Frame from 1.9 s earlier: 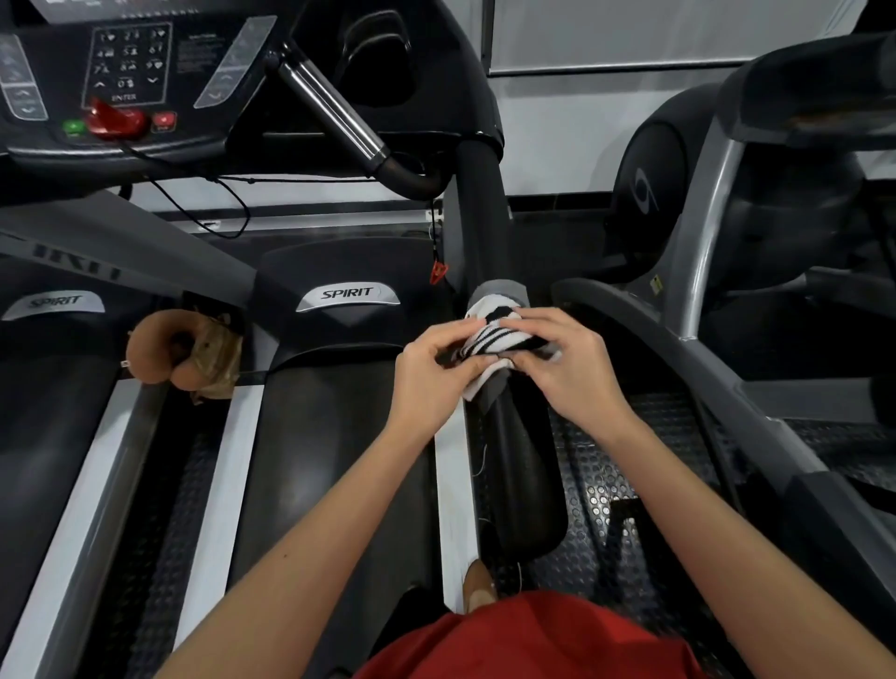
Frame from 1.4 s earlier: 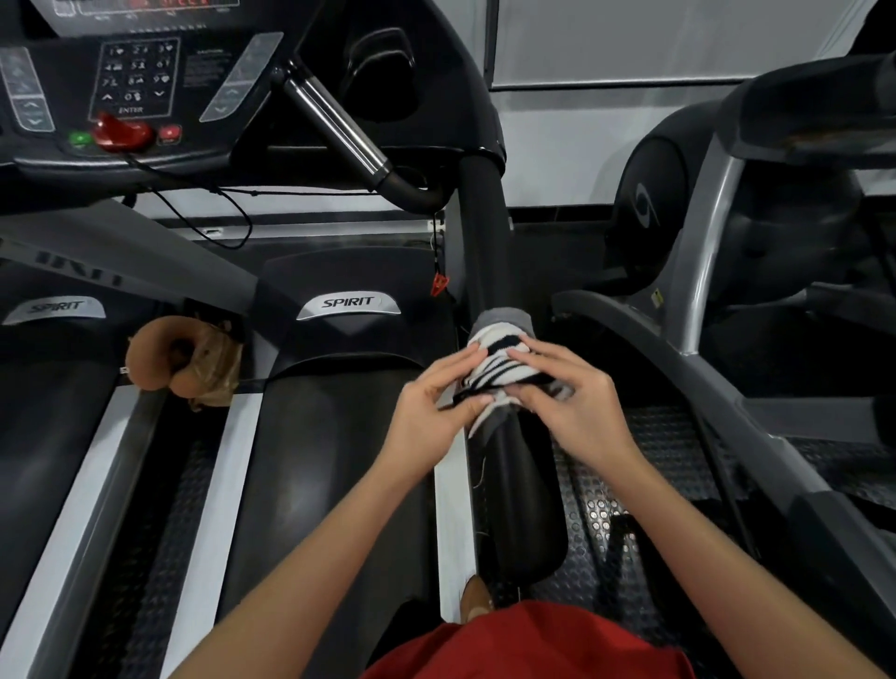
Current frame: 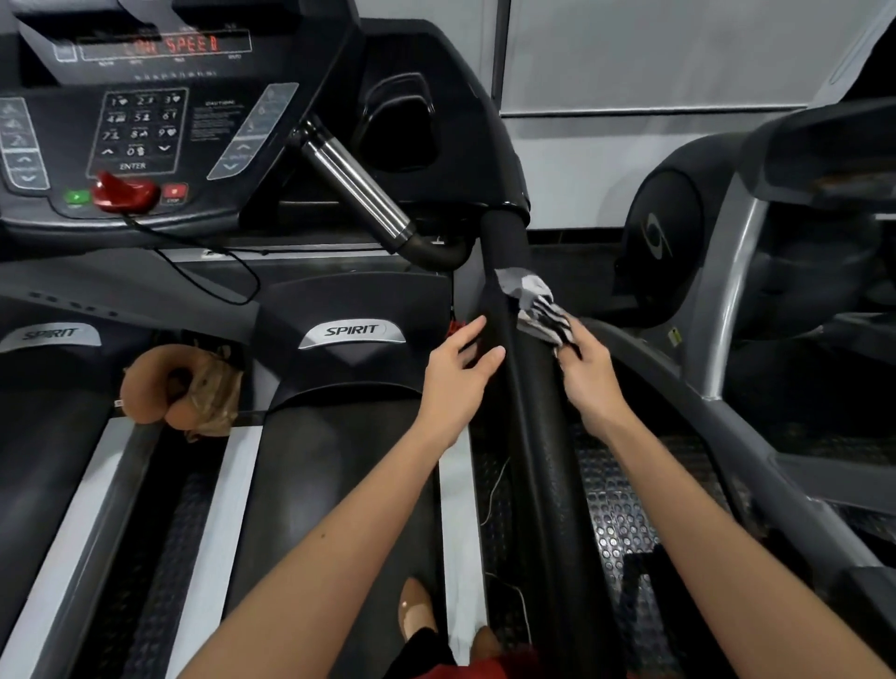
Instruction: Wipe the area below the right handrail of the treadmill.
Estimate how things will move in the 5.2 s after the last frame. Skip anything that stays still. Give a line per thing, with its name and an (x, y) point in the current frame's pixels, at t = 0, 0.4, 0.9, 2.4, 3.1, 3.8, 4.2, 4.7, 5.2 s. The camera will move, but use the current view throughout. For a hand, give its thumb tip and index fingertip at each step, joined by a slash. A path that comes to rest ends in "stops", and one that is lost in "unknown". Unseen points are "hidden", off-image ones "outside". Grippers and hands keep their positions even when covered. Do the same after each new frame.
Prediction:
black-and-white striped cloth: (539, 309) (509, 318) (540, 305) (530, 247) (506, 246) (501, 273) (514, 300) (484, 367) (499, 322)
left hand: (501, 351)/(483, 314) (501, 346)/(502, 307) (498, 346)/(494, 301) (502, 299)/(489, 263) (496, 267)/(486, 235) (482, 291)/(487, 261) (524, 312)/(502, 274) (490, 387)/(504, 366) (503, 329)/(507, 316)
right hand: (554, 344)/(540, 308) (531, 332)/(519, 289) (549, 334)/(531, 305) (531, 261)/(516, 247) (510, 250)/(490, 210) (533, 285)/(527, 260) (526, 309)/(526, 271) (544, 312)/(538, 284) (544, 322)/(537, 293)

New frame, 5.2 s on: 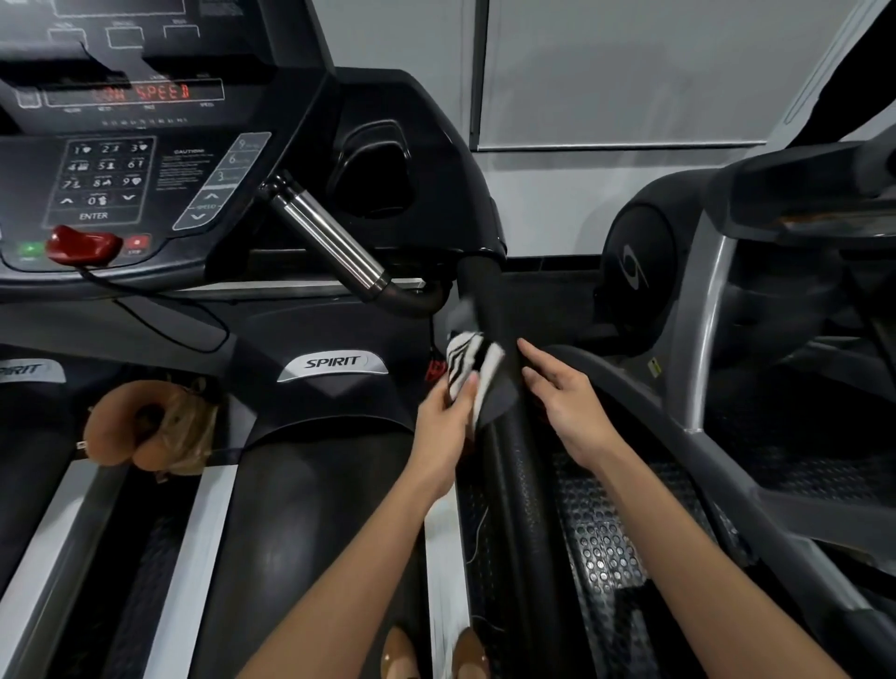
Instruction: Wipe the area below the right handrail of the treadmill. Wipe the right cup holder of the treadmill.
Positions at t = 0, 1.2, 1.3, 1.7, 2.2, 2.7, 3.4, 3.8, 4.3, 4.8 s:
black-and-white striped cloth: (476, 372) (486, 322) (482, 298) (469, 272) (397, 207) (388, 204) (339, 210) (360, 168) (406, 201) (404, 204)
left hand: (480, 381)/(484, 365) (482, 337)/(466, 297) (477, 311)/(467, 278) (465, 277)/(464, 258) (323, 149)/(330, 125) (311, 132)/(320, 84) (313, 120)/(321, 73) stops
right hand: (522, 371)/(515, 341) (494, 328)/(486, 295) (492, 304)/(485, 276) (482, 264)/(472, 252) (407, 201)/(404, 178) (362, 205)/(390, 224) (332, 214)/(334, 204) (325, 192)/(349, 175) (384, 209)/(407, 222) (388, 207)/(405, 222)

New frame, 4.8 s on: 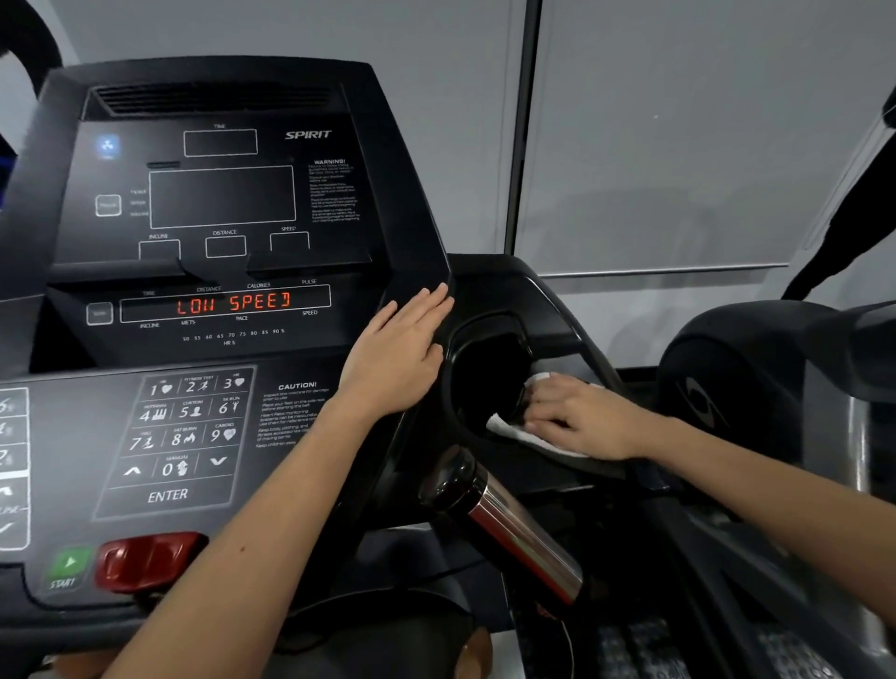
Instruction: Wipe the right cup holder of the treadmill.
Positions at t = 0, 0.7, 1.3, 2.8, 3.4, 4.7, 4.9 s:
black-and-white striped cloth: (539, 416) (451, 388) (520, 435) (470, 405) (517, 428) (452, 397) (451, 365)
right hand: (524, 424)/(536, 434) (447, 397)/(440, 397) (522, 438)/(521, 449) (500, 429)/(483, 424) (492, 433)/(485, 424) (446, 421)/(449, 375) (426, 379)/(448, 349)

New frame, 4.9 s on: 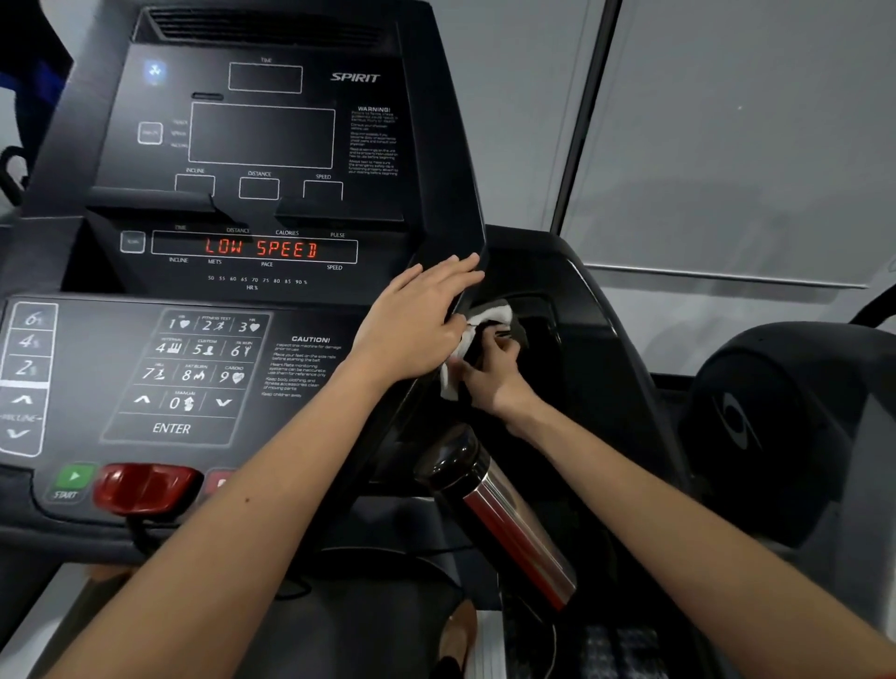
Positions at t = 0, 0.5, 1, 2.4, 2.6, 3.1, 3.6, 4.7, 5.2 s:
black-and-white striped cloth: (473, 342) (469, 351) (537, 419) (558, 335) (562, 388) (460, 364) (466, 387) (460, 370) (581, 369)
right hand: (445, 352)/(472, 325) (440, 385)/(452, 350) (523, 442)/(536, 450) (549, 372)/(542, 342) (546, 416)/(552, 420) (456, 396)/(459, 368) (465, 406)/(462, 384) (454, 404)/(444, 366) (550, 393)/(564, 347)

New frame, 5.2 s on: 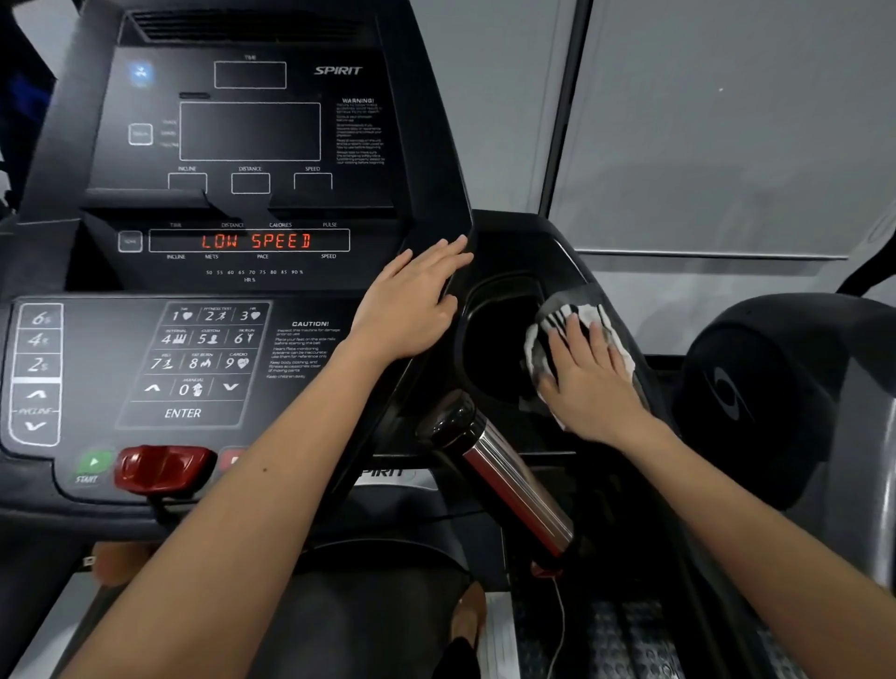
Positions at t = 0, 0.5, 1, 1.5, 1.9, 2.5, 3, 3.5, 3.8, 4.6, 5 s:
black-and-white striped cloth: (571, 342) (526, 276) (481, 367) (476, 332) (463, 350) (552, 405) (462, 353) (563, 349) (547, 305) (561, 346) (492, 382)
right hand: (543, 366)/(553, 322) (512, 322)/(508, 264) (494, 380)/(454, 369) (463, 356)/(448, 323) (448, 379)/(434, 337) (526, 424)/(509, 424) (459, 379)/(447, 366) (543, 372)/(537, 335) (536, 339)/(528, 299) (541, 364)/(536, 346) (479, 389)/(468, 378)

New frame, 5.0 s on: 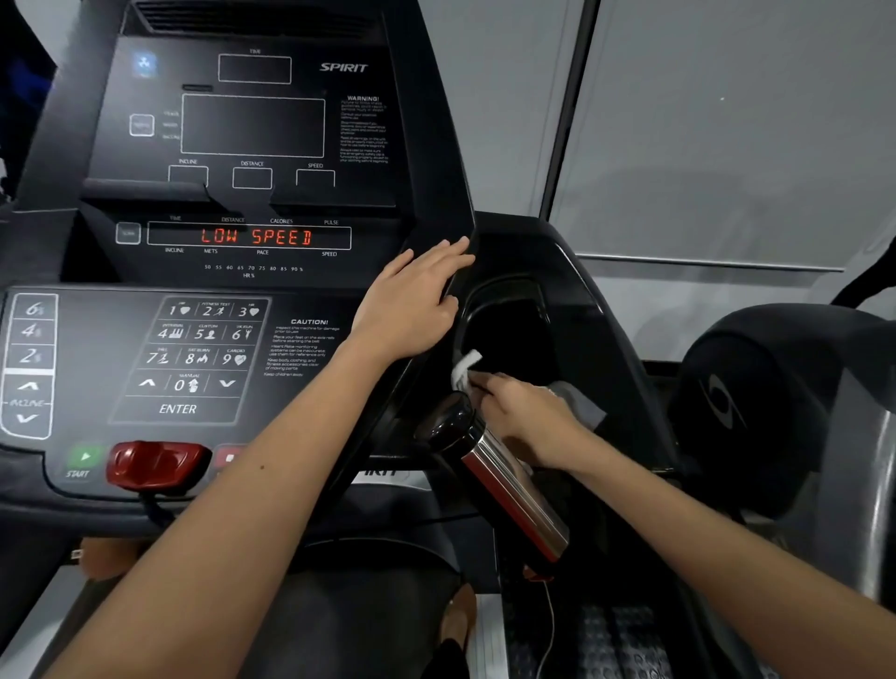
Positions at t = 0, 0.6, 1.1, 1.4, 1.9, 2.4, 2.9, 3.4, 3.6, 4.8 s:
black-and-white striped cloth: (490, 385) (459, 360) (563, 363) (549, 314) (473, 296) (517, 399) (484, 357) (497, 350) (500, 356) (524, 397)
right hand: (477, 391)/(467, 380) (455, 376)/(449, 348) (530, 376)/(542, 347) (530, 353)/(549, 294) (464, 357)/(452, 295) (528, 400)/(481, 406) (512, 391)/(486, 392) (496, 384)/(486, 369) (490, 383)/(494, 391) (502, 388)/(497, 398)

